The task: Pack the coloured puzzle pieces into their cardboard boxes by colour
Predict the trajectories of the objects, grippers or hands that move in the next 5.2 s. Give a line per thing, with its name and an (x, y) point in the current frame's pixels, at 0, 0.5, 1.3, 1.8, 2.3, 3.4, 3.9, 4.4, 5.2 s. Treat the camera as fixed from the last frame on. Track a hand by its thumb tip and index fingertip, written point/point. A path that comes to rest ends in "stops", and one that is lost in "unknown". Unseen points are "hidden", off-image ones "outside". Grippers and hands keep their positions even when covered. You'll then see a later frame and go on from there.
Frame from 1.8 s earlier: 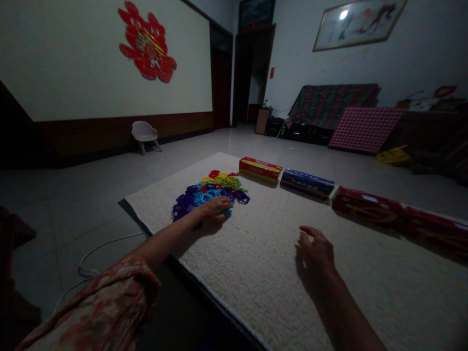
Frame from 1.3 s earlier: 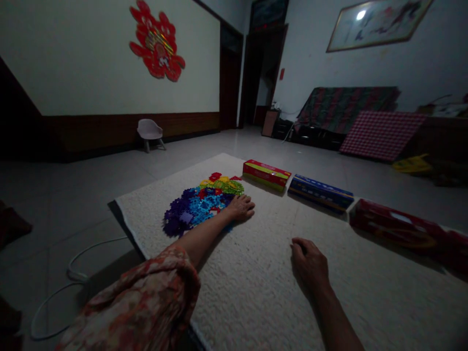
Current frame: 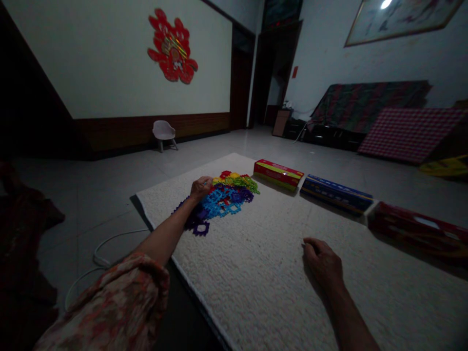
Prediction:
pile of coloured plastic puzzle pieces: (219, 200) (216, 200) (236, 206) (243, 206) (252, 206) hidden (257, 214) (258, 216) (258, 220)
left hand: (212, 180)/(216, 183) (199, 182)/(202, 185) (219, 182)/(224, 183) unknown
right hand: (306, 244)/(302, 241) (330, 245)/(328, 242) (333, 246)/(329, 243) (334, 252)/(330, 248) (346, 258)/(338, 251) (339, 240)/(338, 241) (339, 240)/(338, 240) (337, 236)/(337, 230) (267, 195)/(269, 186)

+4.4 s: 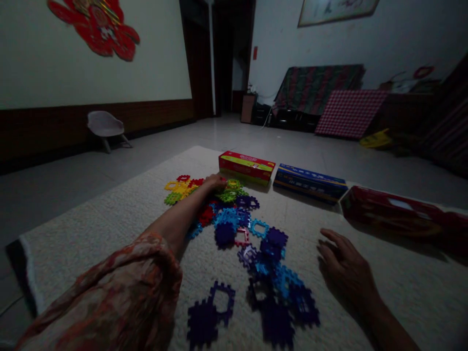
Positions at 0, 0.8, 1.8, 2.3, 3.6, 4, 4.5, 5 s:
pile of coloured plastic puzzle pieces: (229, 222) (228, 231) (248, 252) (262, 263) (307, 290) (307, 278) (304, 282) (302, 287)
right hand: (321, 244)/(319, 232) (235, 198)/(237, 185) (269, 222)/(269, 207) (316, 247)/(315, 235) (240, 341)/(233, 307) (291, 288)/(288, 257) (331, 346)/(345, 299) outside/(345, 322)

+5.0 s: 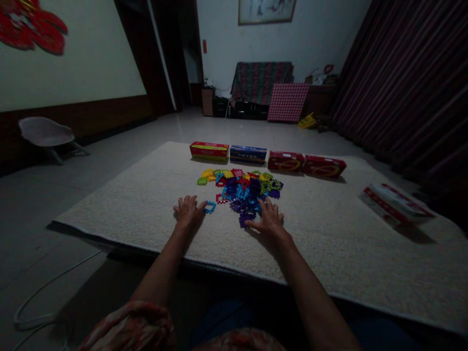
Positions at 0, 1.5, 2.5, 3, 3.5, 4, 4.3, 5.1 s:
pile of coloured plastic puzzle pieces: (240, 193) (240, 188) (247, 193) stops
right hand: (246, 222)/(256, 200) (263, 178)/(266, 168) (273, 182)/(275, 179) (276, 179)/(278, 176) (277, 179)/(278, 177) stops

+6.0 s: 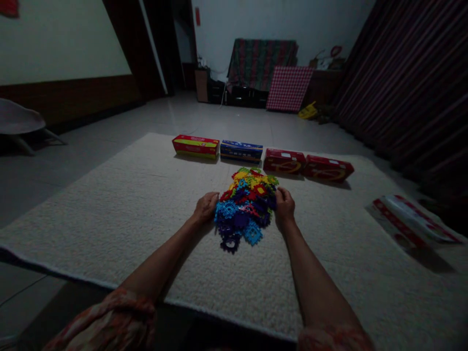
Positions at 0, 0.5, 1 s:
pile of coloured plastic puzzle pieces: (245, 205) (250, 205) (255, 209)
left hand: (218, 194)/(222, 195) (230, 199)/(232, 196) (241, 199)/(243, 195)
right hand: (278, 189)/(277, 186) (267, 209)/(271, 201) (269, 217)/(274, 205)

